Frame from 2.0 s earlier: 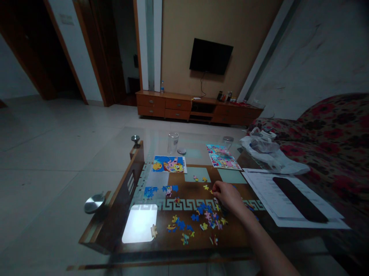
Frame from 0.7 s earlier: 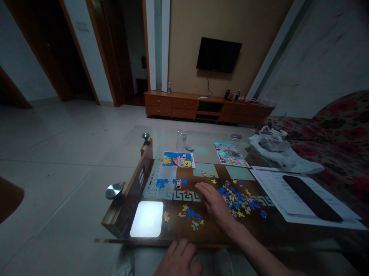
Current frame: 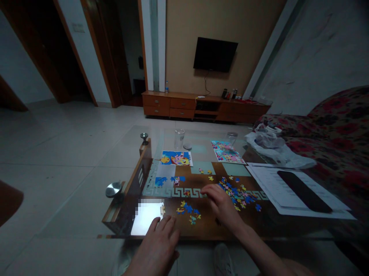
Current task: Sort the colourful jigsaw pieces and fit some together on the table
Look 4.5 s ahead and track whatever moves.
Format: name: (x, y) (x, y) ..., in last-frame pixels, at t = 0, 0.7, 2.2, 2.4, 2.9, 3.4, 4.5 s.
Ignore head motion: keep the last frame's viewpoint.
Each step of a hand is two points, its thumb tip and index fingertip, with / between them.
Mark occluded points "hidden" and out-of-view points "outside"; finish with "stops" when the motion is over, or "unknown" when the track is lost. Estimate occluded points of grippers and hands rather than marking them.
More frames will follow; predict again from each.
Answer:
left hand: (175, 251)/(180, 233) (174, 254)/(181, 240) (187, 270)/(191, 250) (189, 271)/(191, 251) (189, 273)/(190, 251) stops
right hand: (212, 198)/(200, 195) (217, 218)/(205, 218) (205, 215)/(201, 213) (205, 212)/(200, 210) (192, 212)/(183, 206) (194, 213)/(183, 207) (195, 211)/(185, 210)

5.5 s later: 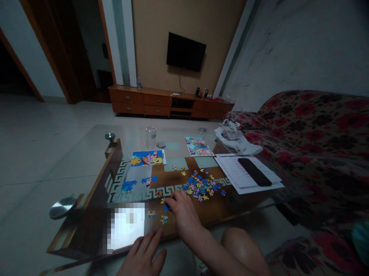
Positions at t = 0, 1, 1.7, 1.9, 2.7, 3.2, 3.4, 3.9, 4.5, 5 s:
yellow jigsaw piece: hidden (183, 198) (183, 198) (181, 198) (155, 203) stops
bunch of blue and yellow jigsaw pieces: (165, 205) (167, 206) (167, 206) (167, 206) (167, 206) hidden hidden hidden hidden (184, 208)
left hand: (150, 264)/(162, 252) (149, 266)/(163, 252) (146, 272)/(163, 252) (150, 271)/(163, 253) (160, 262)/(163, 253) (162, 258)/(166, 245) (163, 257)/(168, 242) (162, 259)/(167, 249) (154, 257)/(161, 227) (163, 261)/(160, 229)
right hand: (169, 206)/(163, 204) (192, 194)/(187, 194) (189, 198)/(186, 195) (184, 201)/(183, 197) (174, 194)/(171, 196) (157, 192)/(152, 193) (159, 193)/(153, 191) (161, 195)/(156, 194) (171, 204)/(158, 200) (166, 214)/(152, 207)

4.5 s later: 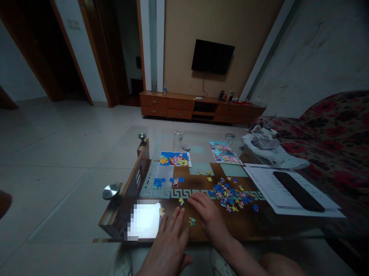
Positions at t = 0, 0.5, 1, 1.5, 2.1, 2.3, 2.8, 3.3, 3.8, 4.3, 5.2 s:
bunch of blue and yellow jigsaw pieces: hidden (212, 215) (215, 211) (218, 207) hidden hidden hidden hidden hidden hidden hidden
green and yellow jigsaw piece: (193, 222) (193, 222) (193, 222) (193, 222) (206, 219) (207, 218) (210, 212) hidden hidden hidden hidden
left hand: (183, 257)/(189, 229) (192, 264)/(188, 231) outside/(193, 241) outside/(210, 239) (219, 275)/(214, 232) (215, 273)/(213, 232) (223, 266)/(219, 226) (234, 254)/(223, 218) (208, 254)/(199, 217) (206, 259)/(196, 220) (197, 264)/(191, 225)
right hand: (199, 209)/(186, 201) (194, 217)/(181, 207) (202, 212)/(196, 200) (221, 194)/(214, 188) (212, 205)/(201, 197) (203, 197)/(193, 191) (219, 195)/(206, 189) (205, 187)/(193, 180) (200, 185)/(190, 179) (198, 198)/(191, 195) (193, 210)/(187, 206)

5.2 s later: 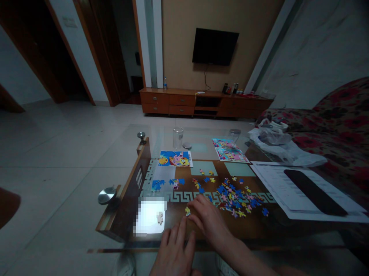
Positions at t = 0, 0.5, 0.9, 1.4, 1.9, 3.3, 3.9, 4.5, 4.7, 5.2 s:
left hand: (200, 275)/(193, 231) (201, 273)/(194, 229) (201, 273)/(194, 230) (199, 273)/(194, 229) (195, 265)/(193, 228) (155, 212)/(160, 213) (186, 228)/(193, 225) (212, 222)/(215, 209) (212, 219)/(214, 208) (209, 220)/(215, 208)
right hand: (194, 216)/(187, 211) (195, 212)/(190, 211) (197, 214)/(187, 215) (195, 215)/(188, 211) (195, 214)/(188, 214) (230, 176)/(226, 176) (219, 209)/(213, 207) (253, 199)/(245, 194) (247, 207)/(235, 196) (228, 207)/(223, 206)

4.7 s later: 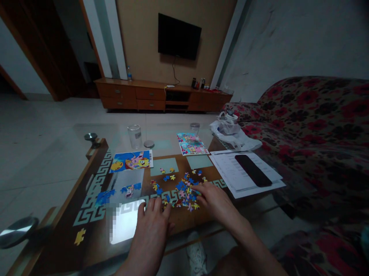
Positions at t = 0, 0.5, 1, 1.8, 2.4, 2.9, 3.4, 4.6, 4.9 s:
blue jigsaw piece: hidden hidden hidden hidden (208, 190) (213, 190) (213, 190) (143, 211) (127, 222)
left hand: (166, 219)/(170, 207) (163, 221)/(171, 206) (163, 228)/(176, 214) (168, 238)/(179, 226) (180, 237)/(179, 231) (177, 239)/(180, 229) (177, 242)/(181, 231) (129, 227)/(131, 210) (122, 232)/(128, 228)
right hand: (200, 198)/(190, 189) (182, 202)/(178, 202) (216, 186)/(210, 184) (217, 190)/(212, 186) (213, 191)/(209, 188) (218, 195)/(210, 188) (217, 194)/(212, 190) (146, 209)/(143, 209) (131, 221)/(128, 221)

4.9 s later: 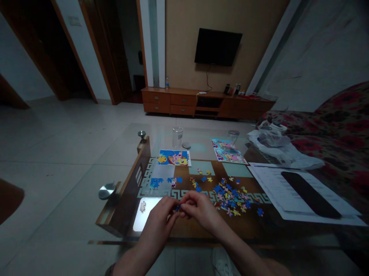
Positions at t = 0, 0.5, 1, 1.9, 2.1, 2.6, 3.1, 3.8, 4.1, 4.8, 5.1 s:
blue jigsaw piece: (178, 207) (183, 218) (193, 220) (210, 223) (210, 223) (210, 223) (210, 223) hidden hidden hidden hidden
multicoloured jigsaw piece: hidden hidden hidden hidden hidden (217, 206) (218, 208) (191, 205) (181, 206) (178, 204) (177, 203)
left hand: (177, 213)/(181, 211) (179, 220)/(185, 222) (201, 230)/(208, 232) (207, 246)/(220, 239) (209, 246)/(219, 239) (211, 251)/(219, 240) (212, 247)/(220, 241) (191, 206)/(193, 206) (182, 205)/(181, 204) (180, 207)/(178, 208) (177, 208)/(178, 207)
right hand: (182, 207)/(181, 206) (208, 186)/(205, 185) (237, 185)/(233, 184) (240, 199)/(236, 198) (223, 206)/(221, 205) (222, 210)/(219, 206) (224, 210)/(220, 208) (189, 204)/(192, 210) (180, 206)/(181, 208) stops

